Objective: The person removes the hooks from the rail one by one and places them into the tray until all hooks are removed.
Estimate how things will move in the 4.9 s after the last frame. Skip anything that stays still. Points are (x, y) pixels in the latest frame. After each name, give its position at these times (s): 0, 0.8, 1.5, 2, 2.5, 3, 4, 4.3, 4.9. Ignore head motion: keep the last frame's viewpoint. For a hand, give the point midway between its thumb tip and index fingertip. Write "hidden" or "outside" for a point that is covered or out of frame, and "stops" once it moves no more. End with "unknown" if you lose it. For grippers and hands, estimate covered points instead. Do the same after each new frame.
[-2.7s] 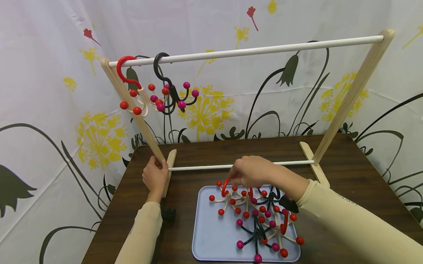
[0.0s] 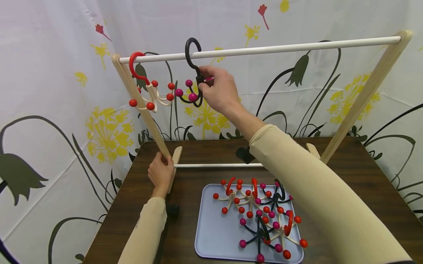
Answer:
black hook with magenta balls: (200, 81) (217, 107) (208, 182) (209, 190) (209, 191) (205, 190) (211, 193) stops
right hand: (191, 78) (208, 108) (199, 181) (196, 186) (197, 186) (194, 187) (208, 192) (210, 191) (212, 175)

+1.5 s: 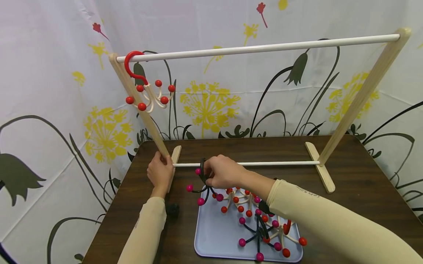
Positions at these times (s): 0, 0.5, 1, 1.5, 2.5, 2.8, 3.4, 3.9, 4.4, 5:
black hook with magenta balls: (207, 181) (208, 189) (208, 190) (204, 189) (210, 192) stops
right hand: (198, 180) (195, 186) (196, 185) (193, 186) (207, 191) (209, 190) (211, 174) (195, 136) (158, 100) (145, 104)

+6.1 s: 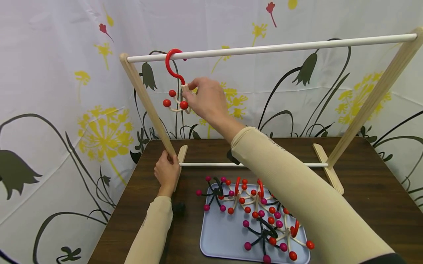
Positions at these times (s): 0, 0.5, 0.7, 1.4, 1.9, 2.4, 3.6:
red and cream multi-prong hook: (185, 89) (187, 87) (187, 83) (206, 103) (221, 157) (226, 200) (226, 230)
right hand: (178, 91) (180, 91) (179, 86) (198, 107) (213, 159) (217, 201) (217, 231)

